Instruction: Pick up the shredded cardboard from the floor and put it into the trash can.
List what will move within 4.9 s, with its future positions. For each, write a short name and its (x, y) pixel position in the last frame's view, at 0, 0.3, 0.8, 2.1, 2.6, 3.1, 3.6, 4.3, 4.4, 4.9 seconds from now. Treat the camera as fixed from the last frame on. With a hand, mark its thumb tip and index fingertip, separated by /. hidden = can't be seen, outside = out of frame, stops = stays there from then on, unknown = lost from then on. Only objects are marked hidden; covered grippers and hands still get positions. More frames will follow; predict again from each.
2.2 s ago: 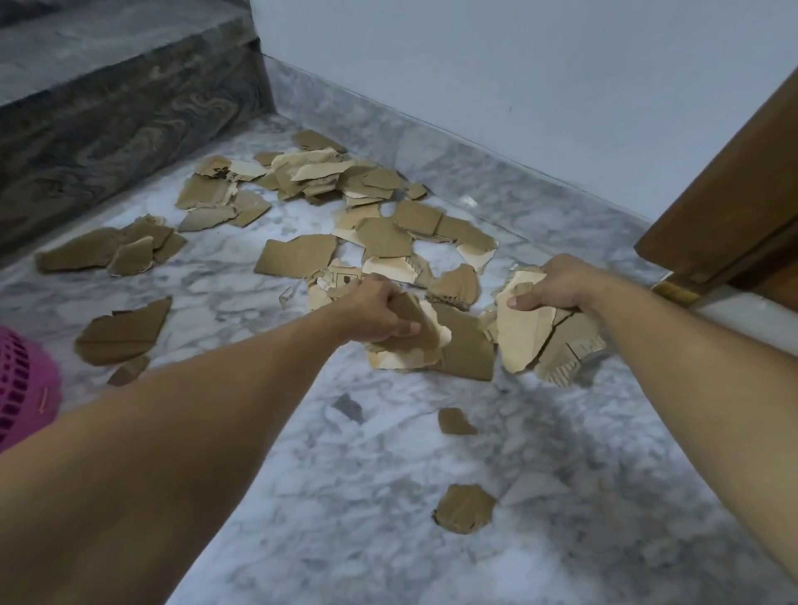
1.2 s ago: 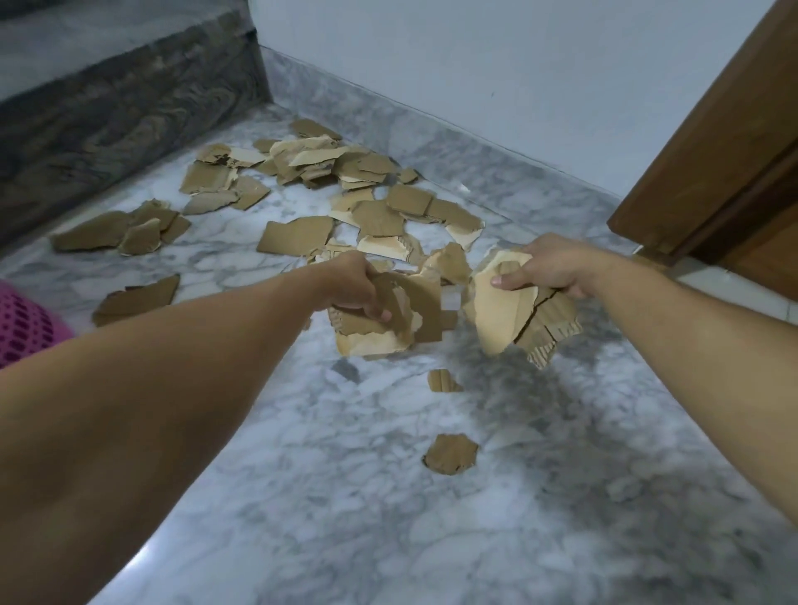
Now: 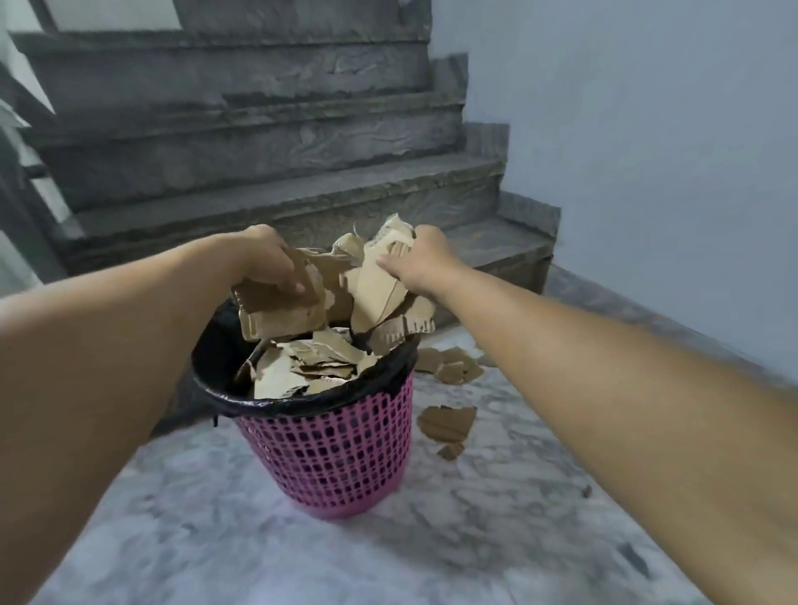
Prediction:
bunch of brown and cream cardboard scraps: (289, 297) (285, 371) hidden hidden hidden hidden hidden hidden hidden hidden
bunch of pale corrugated cardboard scraps: (385, 287) (354, 350) hidden hidden hidden hidden hidden hidden hidden hidden
bunch of cardboard scraps with red tape: (633, 456) (633, 456) (633, 456) (633, 456) (636, 462) (636, 459) (648, 461) (657, 474) (659, 471) (617, 451)
bunch of small brown cardboard scraps: hidden hidden hidden outside (729, 553) (730, 534) (723, 485) (723, 492) (726, 497) (680, 452)
left hand: (301, 295)/(288, 277) (305, 349)/(277, 337) (485, 296)/(465, 289) (612, 507)/(631, 472) (616, 495)/(625, 481) (647, 510)/(654, 502) (644, 458)/(642, 431) (637, 477)/(642, 474) (647, 489)/(653, 487) (630, 462)/(569, 424)
right hand: (378, 254)/(404, 246) (356, 275)/(388, 276) (541, 323)/(555, 337) outside (753, 579)/(735, 540) (738, 546)/(750, 527) (719, 493)/(731, 459) (722, 514)/(733, 478) (726, 515)/(734, 476) (674, 450)/(699, 442)

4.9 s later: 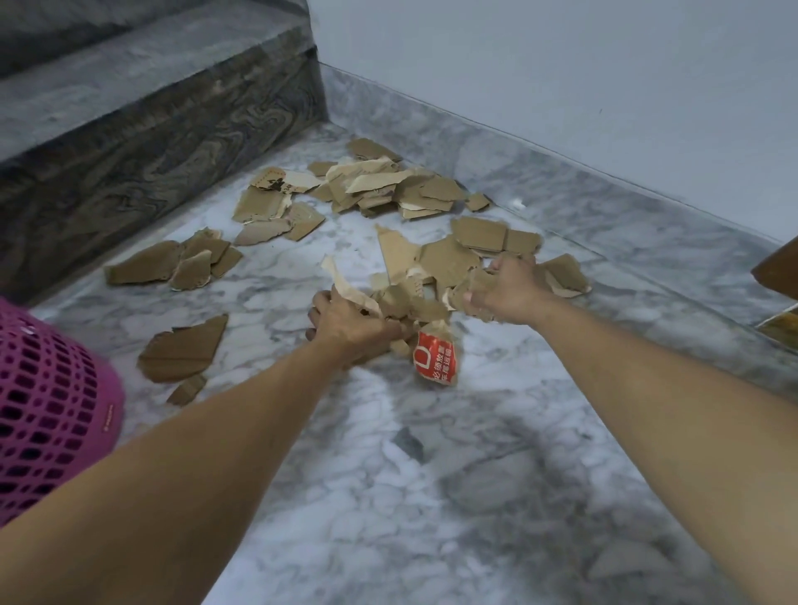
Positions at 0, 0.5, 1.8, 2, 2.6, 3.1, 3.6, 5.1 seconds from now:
bunch of cardboard scraps with red tape: (399, 314) (388, 316) (319, 228) (165, 121) outside outside hidden hidden
bunch of small brown cardboard scraps: (471, 289) (458, 300) (436, 178) (330, 62) outside outside hidden hidden
left hand: (408, 327)/(345, 299) (395, 347)/(349, 314) (322, 230)/(307, 228) (164, 119)/(135, 119) outside outside outside (444, 334)/(427, 312)
right hand: (459, 293)/(488, 271) (444, 318)/(483, 289) (415, 199)/(442, 145) (287, 62)/(339, 19) outside outside (76, 113)/(132, 122) (495, 271)/(515, 241)

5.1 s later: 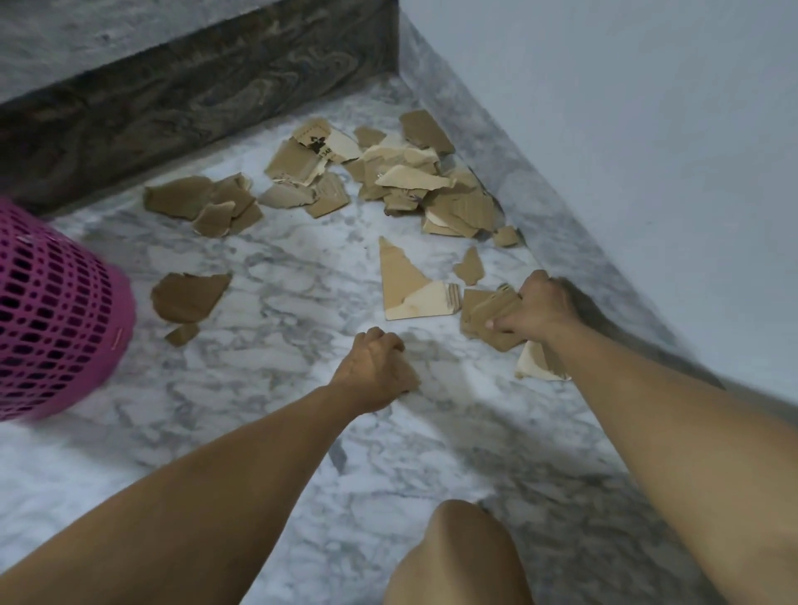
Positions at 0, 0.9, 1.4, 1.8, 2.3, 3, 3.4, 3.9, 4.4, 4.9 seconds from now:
triangular tan and cream cardboard piece: (411, 289) (411, 289) (411, 289) (411, 289) (416, 286) (414, 287) (383, 277) (59, 143) outside outside
stack of brown cardboard scraps: (493, 316) (524, 335) (510, 313) (504, 276) (468, 264) (461, 270) (455, 274) (229, 157) outside outside
left hand: (404, 374)/(401, 343) (407, 374)/(418, 371) (447, 418)/(466, 403) (445, 368)/(455, 364) (421, 287)/(384, 268) (428, 292)/(375, 264) (374, 258)/(343, 251) (49, 126)/(23, 100) outside outside
right hand: (482, 327)/(522, 297) (515, 344)/(540, 311) (501, 323)/(519, 298) (491, 289)/(506, 276) (457, 274)/(483, 239) (453, 282)/(461, 244) (442, 291)/(457, 273) (198, 169)/(254, 152) outside outside

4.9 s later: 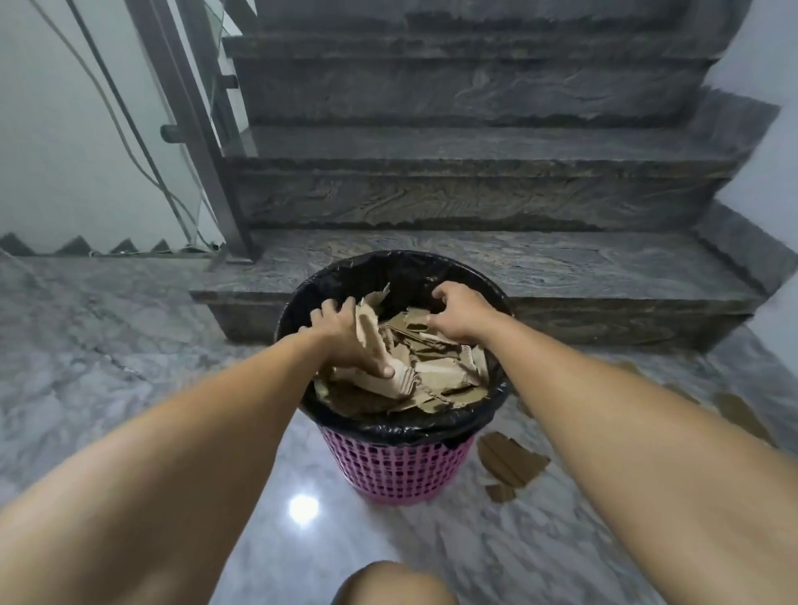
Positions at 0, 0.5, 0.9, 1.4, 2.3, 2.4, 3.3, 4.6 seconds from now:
triangular tan and cream cardboard piece: (380, 362) (395, 374) hidden hidden hidden hidden hidden hidden
large bunch of mixed cardboard scraps: (733, 451) (733, 451) (733, 451) (733, 451) (731, 467) (723, 457) (621, 311) (365, 360)
bunch of flat brown cardboard scraps: outside outside outside outside (784, 543) (785, 537) (752, 389) (434, 346)
left hand: (394, 375)/(347, 295) (481, 297)/(444, 276) (637, 326)/(610, 306) (679, 418)/(651, 392) (721, 476)/(699, 432) (713, 464)/(690, 428) (612, 323)/(608, 302) (369, 332)/(358, 310)
right hand: (425, 320)/(434, 291) (527, 293)/(532, 293) (726, 340)/(734, 348) outside (778, 528)/(782, 497) (773, 517)/(785, 493) (741, 373)/(738, 358) (455, 294)/(454, 284)

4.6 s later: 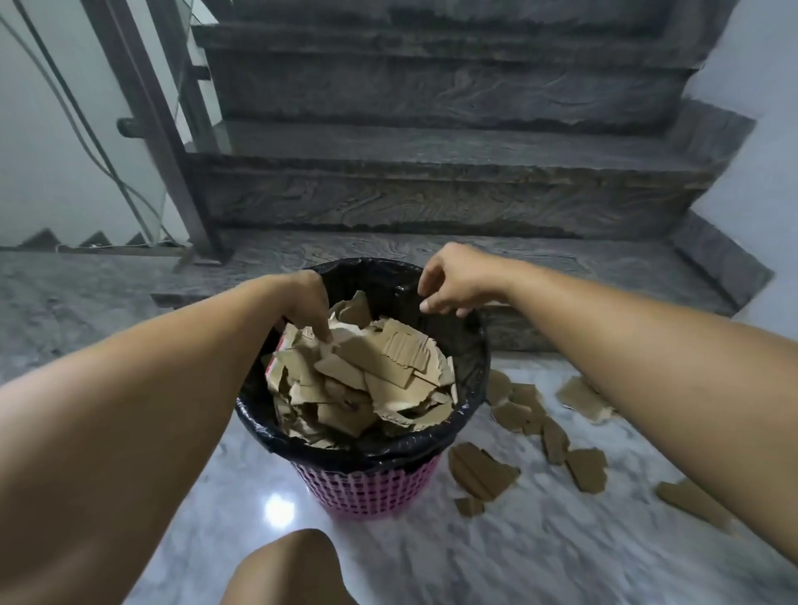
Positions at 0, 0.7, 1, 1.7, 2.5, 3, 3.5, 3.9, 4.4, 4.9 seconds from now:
bunch of dark brown cardboard scraps: (515, 403) (515, 403) (515, 403) (511, 399) (565, 432) (563, 434) (577, 438) (578, 441) (593, 435) (603, 447)
bunch of cardboard scraps with printed piece: (599, 396) (599, 396) (599, 396) (599, 396) (599, 396) (633, 408) (607, 408) (606, 406) (665, 430) (645, 432)
left hand: (331, 346)/(322, 322) (574, 320)/(550, 309) (572, 380)/(545, 367) (530, 422)/(502, 372) (585, 434)/(527, 400) (559, 428)/(534, 409) (595, 439)/(541, 411) (581, 457)/(546, 418) (599, 449)/(576, 412) (621, 464)/(580, 414)
right hand: (421, 308)/(421, 297) (600, 352)/(598, 346) (646, 393)/(651, 390) (707, 448)/(681, 408) (691, 459)/(684, 408) (642, 422)/(639, 403) (602, 420)/(609, 394) (605, 418)/(608, 394) (670, 437)/(665, 417) (638, 448)/(640, 402)

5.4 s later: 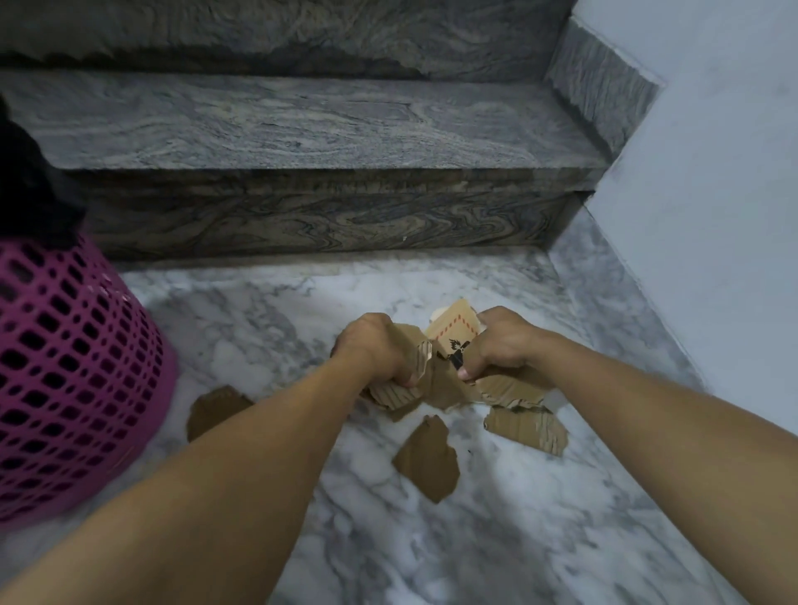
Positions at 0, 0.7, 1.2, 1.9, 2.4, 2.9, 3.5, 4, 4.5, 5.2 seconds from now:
bunch of dark brown cardboard scraps: (401, 371) outside hidden outside outside hidden hidden hidden hidden hidden
bunch of cardboard scraps with printed piece: (480, 362) (280, 97) outside outside outside hidden hidden hidden hidden hidden
large dark brown cardboard piece: (217, 412) (217, 412) (217, 412) (217, 412) (217, 412) (217, 412) (217, 412) (217, 412) (251, 442) (264, 435)
angular brown cardboard scrap: (428, 459) (428, 459) (428, 459) (428, 459) (428, 459) (428, 459) (428, 459) (430, 449) (488, 423) (458, 373)
ribbed brown cardboard scrap: (527, 428) (527, 428) (527, 428) (527, 428) (527, 428) (527, 428) (527, 428) (531, 429) (535, 430) (500, 388)
left hand: (417, 380)/(389, 333) (9, 117)/outside unknown
right hand: (458, 377)/(470, 345) (298, 94)/(277, 92) outside outside outside (246, 219)/(238, 233) (429, 455)/(415, 403) (445, 481)/(433, 435) (478, 425)/(485, 390) (450, 380)/(467, 353)

